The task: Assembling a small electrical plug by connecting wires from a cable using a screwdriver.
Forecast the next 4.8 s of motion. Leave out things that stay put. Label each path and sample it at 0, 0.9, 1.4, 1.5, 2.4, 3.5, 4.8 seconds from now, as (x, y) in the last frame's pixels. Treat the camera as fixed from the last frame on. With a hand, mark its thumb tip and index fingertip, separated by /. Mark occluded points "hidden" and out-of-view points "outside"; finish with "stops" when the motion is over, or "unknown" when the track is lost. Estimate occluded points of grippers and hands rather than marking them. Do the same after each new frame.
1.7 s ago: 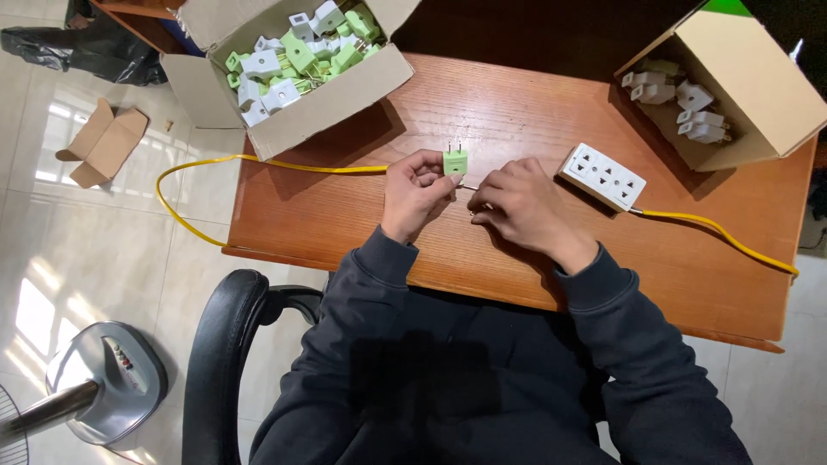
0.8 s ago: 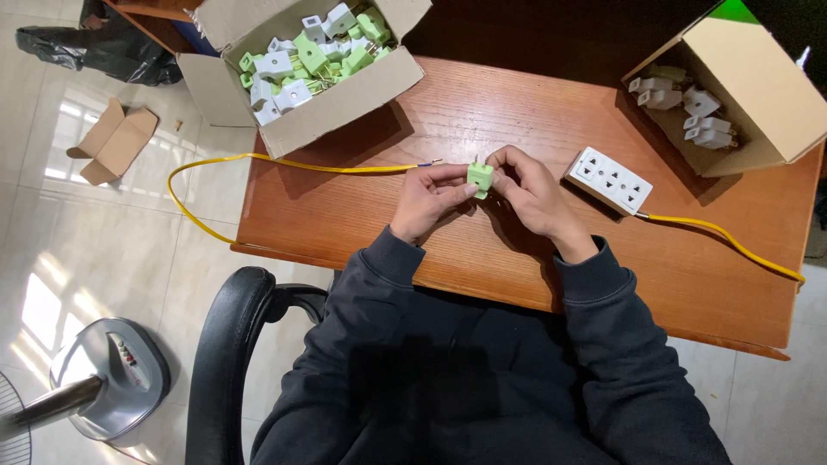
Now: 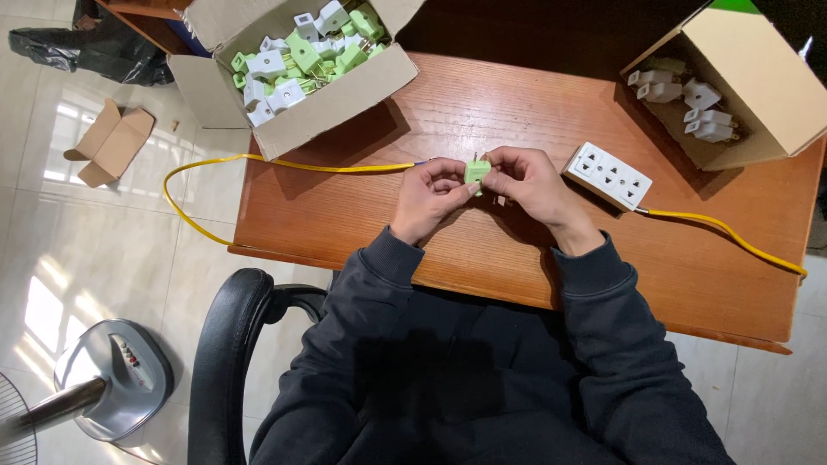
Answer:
green two-pin plug: (477, 173) (462, 160) stops
right hand: (478, 180)/(477, 173) (532, 182)/(526, 178) (522, 182)/(517, 185) (516, 181)/(514, 182) (501, 201)/(538, 182) (509, 199)/(544, 185) (513, 193)/(542, 196)

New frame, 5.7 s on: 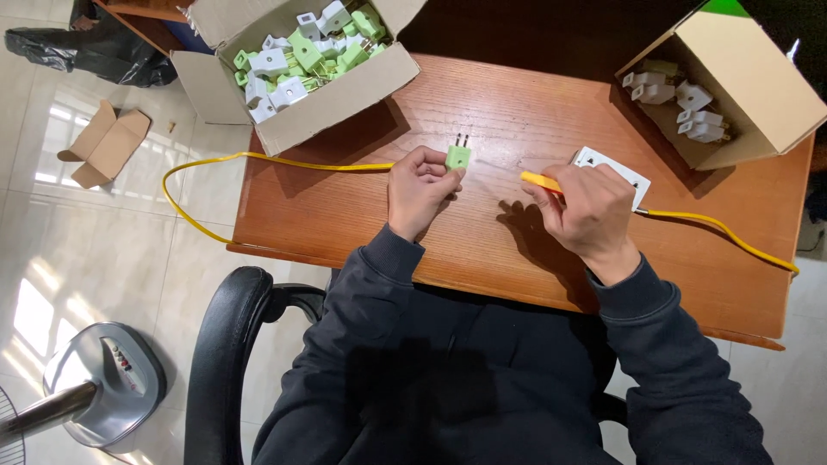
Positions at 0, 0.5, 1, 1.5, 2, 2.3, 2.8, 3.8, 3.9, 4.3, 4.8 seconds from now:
green two-pin plug: (457, 158) (458, 156) (490, 188) (503, 196) (503, 200) (501, 202) (503, 202) (645, 107) (650, 108) (660, 106) hidden
red and yellow screwdriver: (529, 177) (505, 178) stops
left hand: (463, 173)/(455, 161) (459, 168)/(452, 156) (488, 195)/(486, 173) (506, 254)/(493, 252) (566, 429)/(565, 414) (542, 441)/(549, 425) (533, 353)/(548, 348) (481, 188)/(478, 189) stops
right hand: (526, 185)/(545, 175) (497, 207)/(498, 190) (507, 205)/(528, 179) (501, 205)/(507, 192) (499, 210)/(506, 195) (500, 213)/(506, 196) (500, 211)/(508, 198) (663, 109)/(663, 109) (664, 112)/(672, 115) (695, 130)/(682, 139) (645, 127)/(654, 94)

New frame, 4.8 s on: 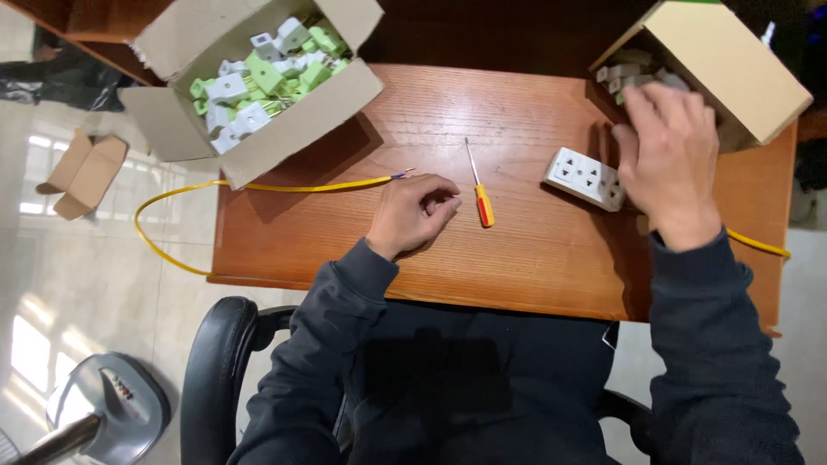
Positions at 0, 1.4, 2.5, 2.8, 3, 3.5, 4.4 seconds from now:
green two-pin plug: (264, 72) hidden (465, 151) (461, 151) (459, 160) (465, 158) (449, 152)
left hand: (458, 201)/(457, 197) (241, 78)/(252, 79) (462, 162)/(464, 179) (466, 170)/(448, 162) (472, 183)/(448, 169) (468, 174)/(472, 165) (457, 171)/(447, 162)
right hand: (622, 124)/(629, 90) (461, 222)/(471, 212) (474, 151)/(463, 142) (475, 153)/(460, 131) (472, 155)/(459, 138) (474, 150)/(473, 152) (464, 198)/(468, 181)

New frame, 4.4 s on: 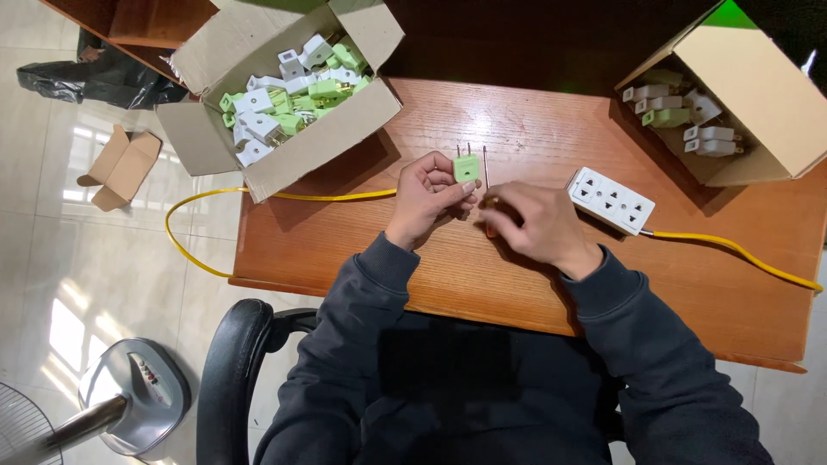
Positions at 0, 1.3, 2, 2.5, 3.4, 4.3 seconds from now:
red and yellow screwdriver: (487, 191) (524, 200) (525, 195) stops
right hand: (479, 215)/(485, 198) (522, 215)/(538, 198) (517, 215)/(525, 181) (523, 202)/(520, 170) (516, 212)/(530, 159) (516, 213)/(530, 163)

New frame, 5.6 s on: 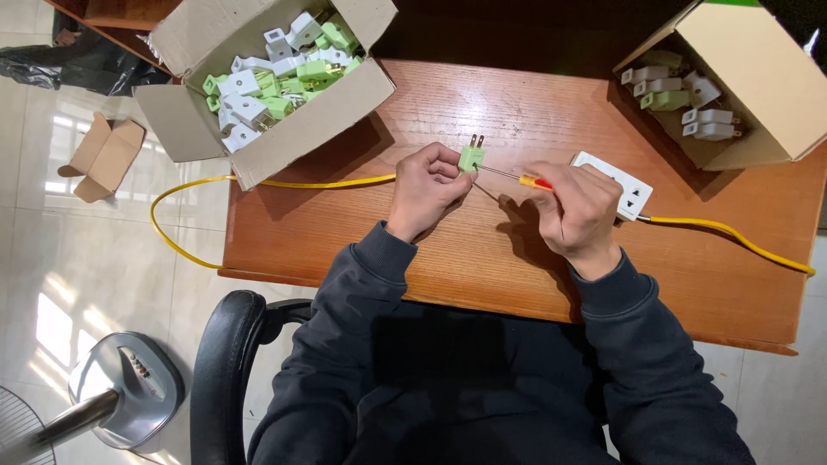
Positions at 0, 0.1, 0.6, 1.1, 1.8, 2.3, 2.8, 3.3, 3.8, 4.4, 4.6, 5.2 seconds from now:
red and yellow screwdriver: (525, 180) (525, 177) (529, 174) (523, 173) (497, 190) (494, 186) (487, 188) (483, 189) (495, 194) (534, 167) (528, 169) (541, 178)
green two-pin plug: (470, 159) (470, 158) (470, 158) (466, 152) (482, 168) (482, 172) (481, 174) (480, 170) (470, 154) (469, 154) (470, 155) (474, 163)
left hand: (474, 179)/(465, 166) (473, 178)/(464, 166) (472, 177)/(464, 165) (472, 169)/(462, 158) (483, 187)/(475, 167) (479, 179)/(477, 165) (479, 181)/(483, 150) (479, 178)/(483, 150) (465, 170)/(469, 145) (464, 170)/(466, 144) (467, 172)/(467, 143) (470, 175)/(475, 152)
right hand: (526, 194)/(522, 166) (532, 189)/(525, 157) (530, 185)/(525, 156) (523, 180)/(527, 170) (468, 196)/(491, 149) (471, 192)/(487, 153) (472, 195)/(486, 154) (471, 191)/(485, 149) (496, 205)/(505, 187) (540, 169)/(533, 164) (537, 174)/(528, 170) (543, 186)/(554, 145)

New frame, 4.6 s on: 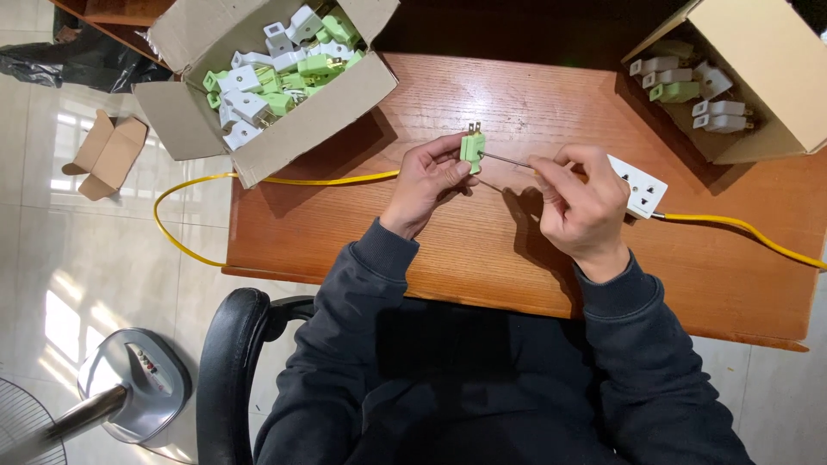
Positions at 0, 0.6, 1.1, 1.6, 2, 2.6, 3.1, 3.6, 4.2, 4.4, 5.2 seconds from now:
red and yellow screwdriver: (532, 167) (546, 178) (548, 168) (542, 159) (549, 158) (514, 178) stops
green two-pin plug: (473, 150) (477, 158) (470, 152) (468, 151) (464, 147) (476, 163) (472, 161) (467, 153) (484, 176) (476, 164) (470, 154)
green plug cover half: hidden hidden hidden hidden hidden hidden (497, 166) (486, 183) stops
left hand: (470, 167)/(470, 138) (472, 171)/(478, 146) (465, 164)/(474, 143) (469, 164)/(470, 133) (468, 161)/(469, 125) (480, 177)/(484, 139) (477, 177)/(482, 141) (466, 162)/(475, 133) (480, 186)/(493, 165) (475, 172)/(482, 146) (486, 171)/(489, 158)
right hand: (541, 169)/(532, 165) (548, 182)/(558, 139) (524, 170)/(555, 128) (536, 164)/(530, 142) (551, 165)/(552, 153) (478, 194)/(490, 141) (487, 186)/(501, 144) (484, 207)/(492, 167) (491, 162)/(486, 158) (499, 157)/(497, 160) (489, 165)/(485, 167)

